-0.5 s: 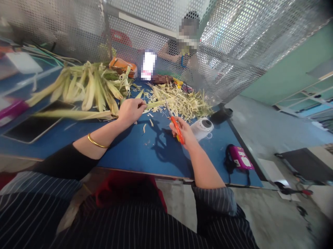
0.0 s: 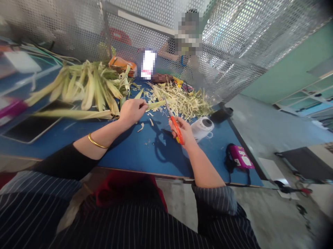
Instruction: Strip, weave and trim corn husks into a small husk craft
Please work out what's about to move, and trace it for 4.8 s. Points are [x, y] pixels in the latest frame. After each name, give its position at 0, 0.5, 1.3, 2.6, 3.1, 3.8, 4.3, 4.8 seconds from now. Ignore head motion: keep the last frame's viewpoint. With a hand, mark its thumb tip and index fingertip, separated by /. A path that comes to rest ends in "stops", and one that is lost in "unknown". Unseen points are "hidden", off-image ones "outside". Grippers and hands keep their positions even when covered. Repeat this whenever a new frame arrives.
orange-handled scissors: [173, 122] [173, 122] [174, 122] [173, 123] [175, 122] [177, 122] [171, 119] [163, 120]
pale green corn husk strip: [155, 105] [154, 105] [154, 105] [153, 104] [154, 105] [149, 96] [137, 85] [140, 88]
left hand: [146, 106]/[147, 109] [146, 106]/[146, 108] [145, 105]/[146, 107] [144, 105]/[145, 107] [145, 106]/[146, 109] [141, 100]/[142, 103] [133, 91]/[134, 94] [136, 93]/[137, 96]

